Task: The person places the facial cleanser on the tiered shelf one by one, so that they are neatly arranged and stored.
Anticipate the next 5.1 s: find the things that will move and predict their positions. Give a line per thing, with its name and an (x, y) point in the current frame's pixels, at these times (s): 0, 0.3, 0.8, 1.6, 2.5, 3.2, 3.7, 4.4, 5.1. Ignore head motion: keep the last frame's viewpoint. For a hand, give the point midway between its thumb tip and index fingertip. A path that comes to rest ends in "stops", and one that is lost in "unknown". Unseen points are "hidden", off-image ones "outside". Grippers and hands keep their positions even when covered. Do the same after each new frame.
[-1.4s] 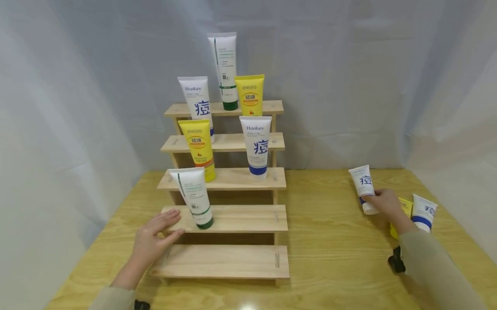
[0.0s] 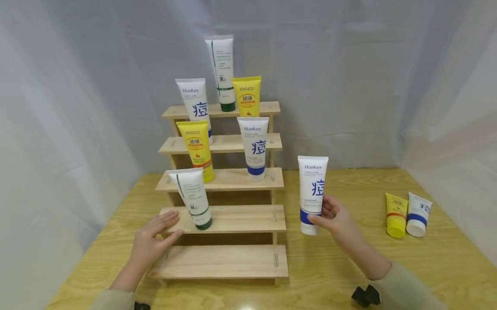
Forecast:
white and blue cleanser tube: (312, 194) (300, 192) (279, 189) (259, 193) stops
right hand: (302, 204) (290, 202) (270, 199) (253, 203) (253, 203) (289, 205) (326, 207) (379, 211) (416, 213)

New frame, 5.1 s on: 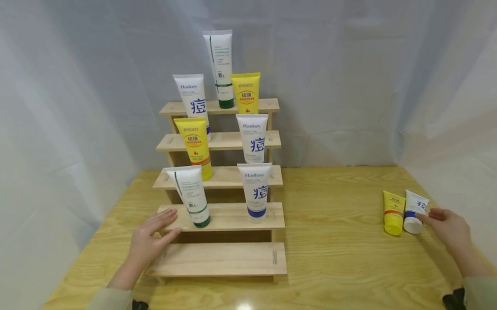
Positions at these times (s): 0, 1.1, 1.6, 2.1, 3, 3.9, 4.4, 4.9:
white and blue cleanser tube: (415, 211) hidden hidden (421, 204) (377, 201) (316, 232) (270, 246) (227, 247)

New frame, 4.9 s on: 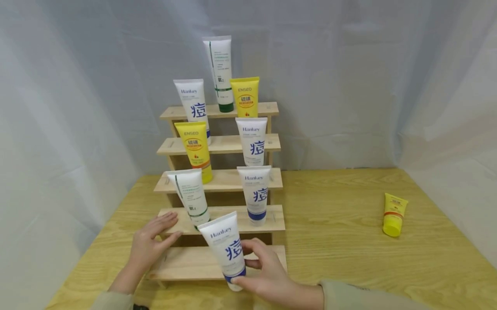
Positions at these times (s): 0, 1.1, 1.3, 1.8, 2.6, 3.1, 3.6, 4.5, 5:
white and blue cleanser tube: (227, 250) (194, 240) (193, 241) (196, 244) (190, 243) stops
right hand: (227, 258) (197, 249) (196, 249) (196, 251) (190, 249) (210, 247) (252, 246) (360, 226) (391, 211)

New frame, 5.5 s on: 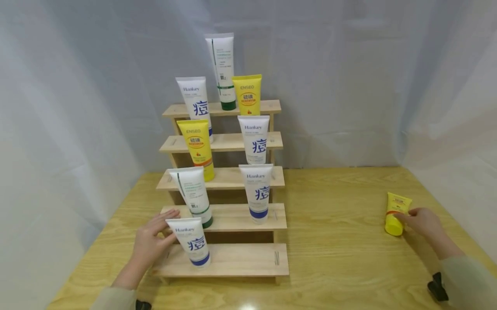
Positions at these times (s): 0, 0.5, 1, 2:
yellow cleanser tube: (394, 212) (391, 211) (383, 207) (310, 228)

